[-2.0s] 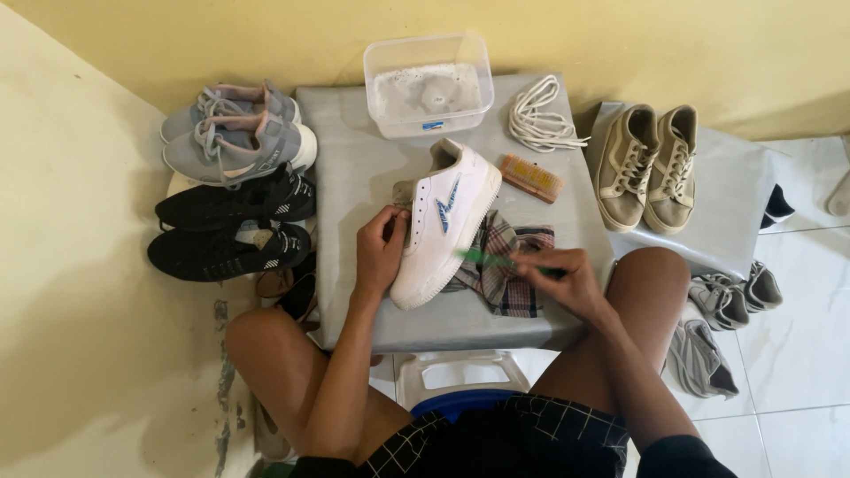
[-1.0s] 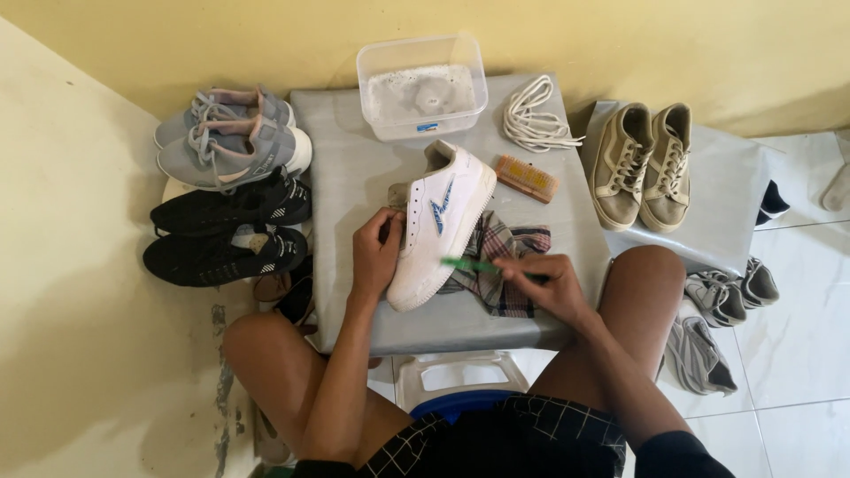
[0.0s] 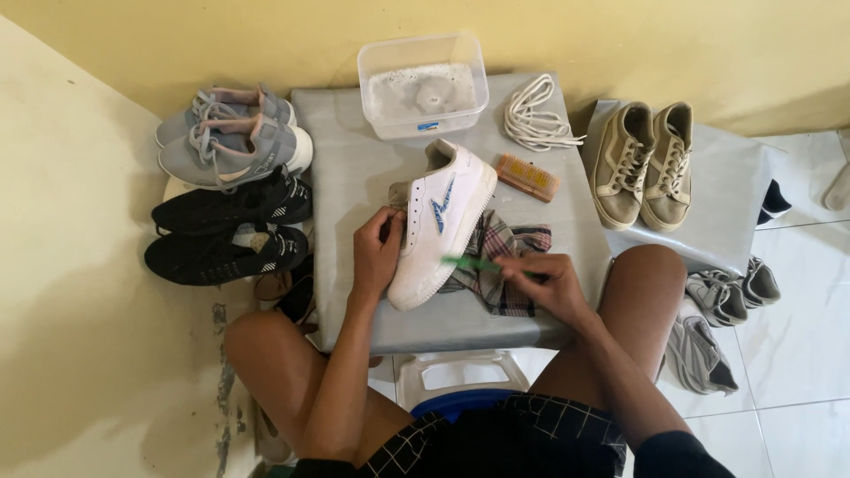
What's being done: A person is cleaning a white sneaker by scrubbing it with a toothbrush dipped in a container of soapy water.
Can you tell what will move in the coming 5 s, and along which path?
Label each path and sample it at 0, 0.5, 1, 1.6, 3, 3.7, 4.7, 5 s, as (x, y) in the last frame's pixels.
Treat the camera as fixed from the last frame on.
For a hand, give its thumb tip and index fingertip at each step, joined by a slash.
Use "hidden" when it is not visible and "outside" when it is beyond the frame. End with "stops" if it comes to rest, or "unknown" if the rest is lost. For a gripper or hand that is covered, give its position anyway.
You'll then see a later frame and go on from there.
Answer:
green toothbrush: (489, 267) (510, 231) (509, 219) (519, 206) (527, 208) (510, 236) (504, 237) (500, 239)
right hand: (500, 274)/(495, 262) (520, 238)/(519, 227) (519, 226)/(518, 215) (531, 216)/(527, 209) (539, 222)/(536, 211) (522, 245)/(519, 231) (516, 245)/(511, 233) (514, 244)/(508, 231)

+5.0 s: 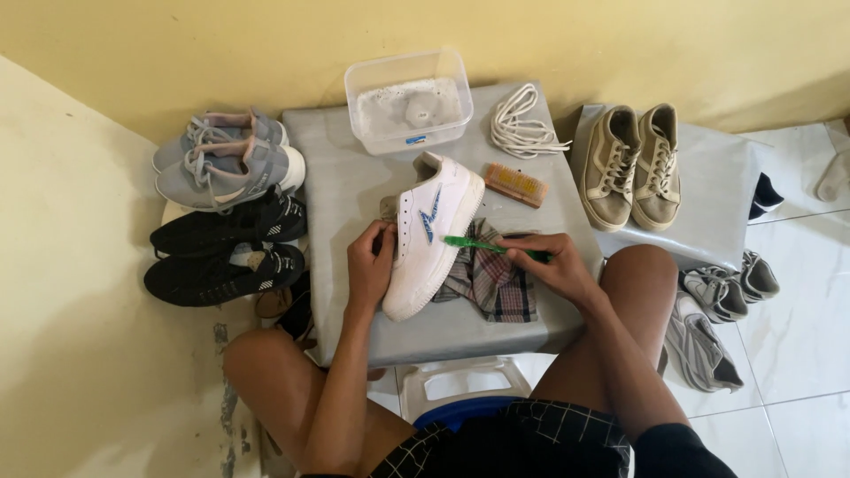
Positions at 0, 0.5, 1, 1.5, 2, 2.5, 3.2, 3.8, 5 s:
green toothbrush: (491, 248) (495, 242) (493, 210) (480, 237) (496, 239) (494, 247) (508, 209) (516, 200) (503, 232)
right hand: (506, 252)/(499, 239) (505, 246)/(501, 237) (503, 222)/(500, 213) (490, 242)/(487, 234) (509, 243)/(503, 231) (506, 251)/(501, 238) (520, 222)/(519, 210) (528, 218)/(522, 202) (515, 241)/(510, 230)

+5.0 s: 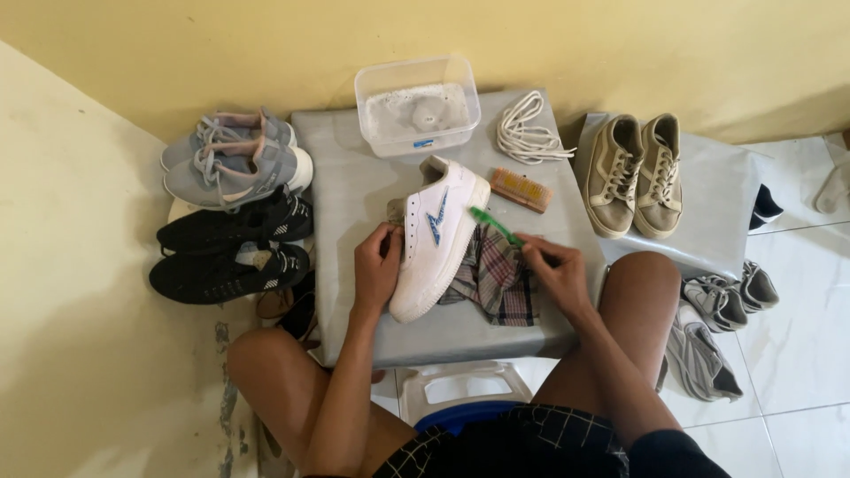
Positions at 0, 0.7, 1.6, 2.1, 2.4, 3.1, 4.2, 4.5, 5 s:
green toothbrush: (509, 236) (511, 241) (530, 217) (452, 114) (435, 116) (453, 103) (511, 166) (527, 199) (520, 204)
right hand: (520, 245)/(515, 234) (527, 251)/(519, 240) (543, 230)/(542, 231) (461, 120)/(467, 112) (445, 113)/(450, 113) (461, 105)/(469, 104) (529, 177)/(532, 191) (547, 207)/(543, 225) (536, 209)/(539, 231)

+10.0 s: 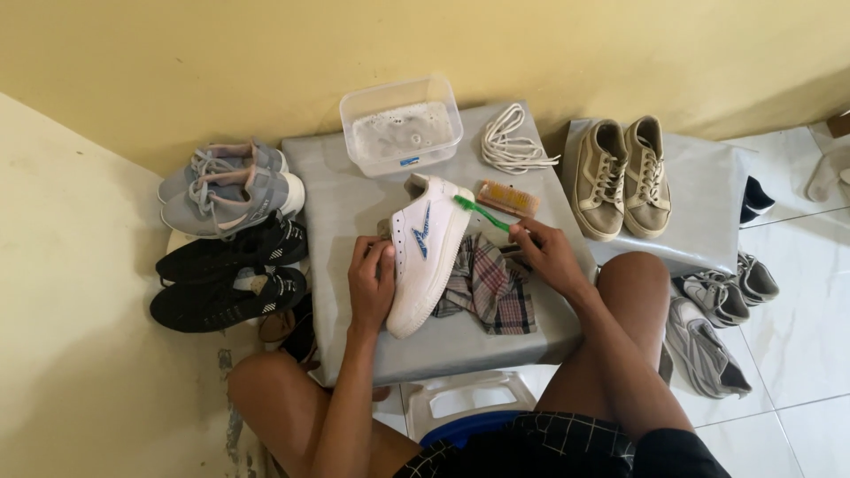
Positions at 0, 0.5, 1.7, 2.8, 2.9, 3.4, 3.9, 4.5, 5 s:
right hand: (513, 223)/(510, 241) (511, 228)/(510, 242) (514, 210)/(512, 222) (511, 213)/(508, 225) (513, 213)/(508, 225) (510, 217)/(505, 229) (511, 220)/(510, 231) stops

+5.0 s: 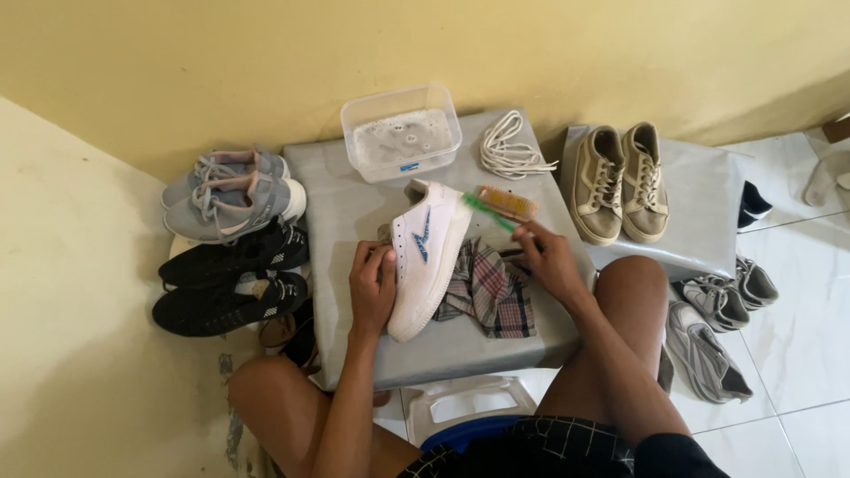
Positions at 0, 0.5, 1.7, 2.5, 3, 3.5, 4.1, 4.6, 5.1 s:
green toothbrush: (501, 219) (497, 211) (500, 220) (494, 230) (493, 234) (491, 239) (501, 235) (498, 238) (494, 232)
right hand: (514, 233)/(510, 239) (510, 215)/(510, 233) (515, 230)/(513, 239) (510, 238)/(509, 247) (511, 242)/(511, 248) (507, 246)/(507, 256) (521, 243)/(516, 257) (515, 253)/(513, 260) (513, 244)/(512, 249)

